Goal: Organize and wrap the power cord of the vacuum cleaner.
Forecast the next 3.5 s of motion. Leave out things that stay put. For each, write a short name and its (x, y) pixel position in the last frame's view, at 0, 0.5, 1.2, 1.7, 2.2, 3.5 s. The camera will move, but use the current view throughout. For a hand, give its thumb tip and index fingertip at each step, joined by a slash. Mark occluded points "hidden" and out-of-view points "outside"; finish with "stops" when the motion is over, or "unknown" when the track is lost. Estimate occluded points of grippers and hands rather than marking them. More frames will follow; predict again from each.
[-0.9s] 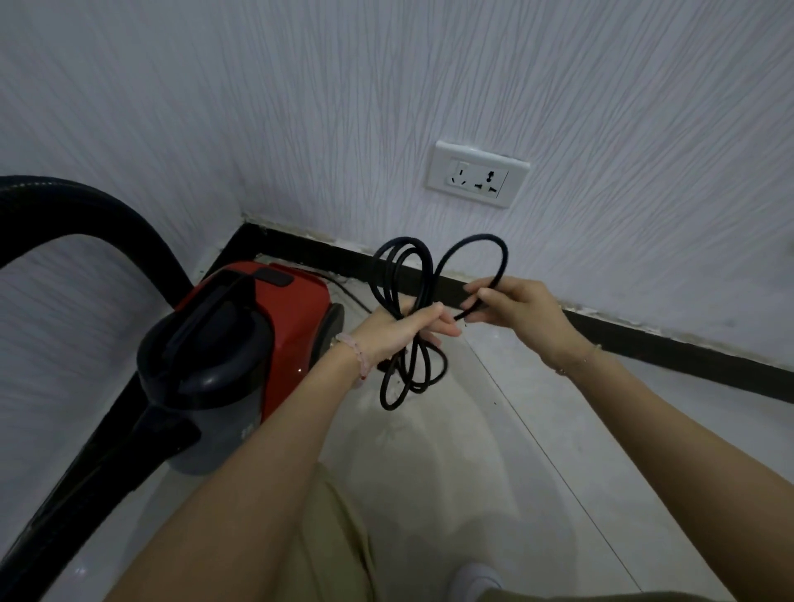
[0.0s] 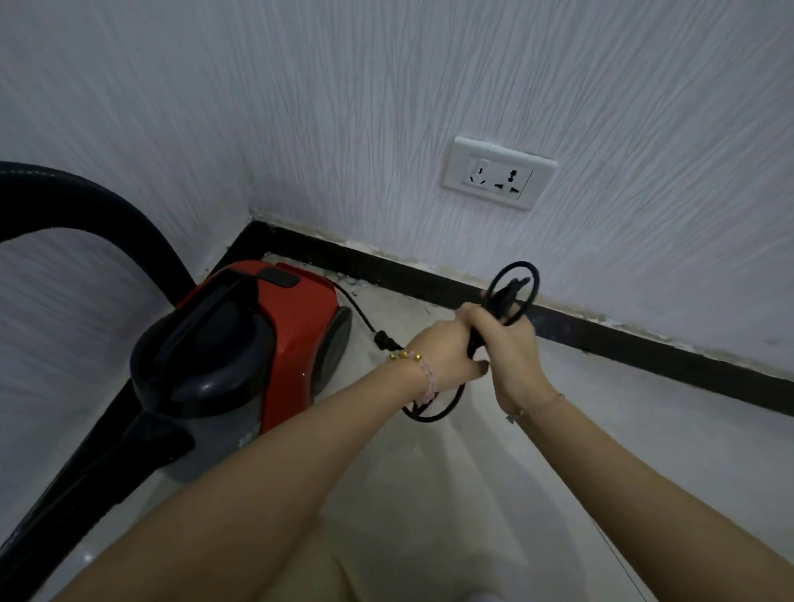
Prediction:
black power cord: (481, 335) (452, 332) (416, 282) (373, 288) (370, 295) (371, 295)
left hand: (483, 358)/(481, 324) (456, 384)/(439, 347) (437, 308)/(434, 310) (396, 290)/(394, 300) (396, 291)/(400, 299) (387, 300)/(389, 307)
right hand: (460, 308)/(463, 300) (425, 290)/(437, 298) (440, 253)/(420, 253) (389, 329)/(380, 321) (402, 287)/(387, 276) (385, 335)/(404, 295)

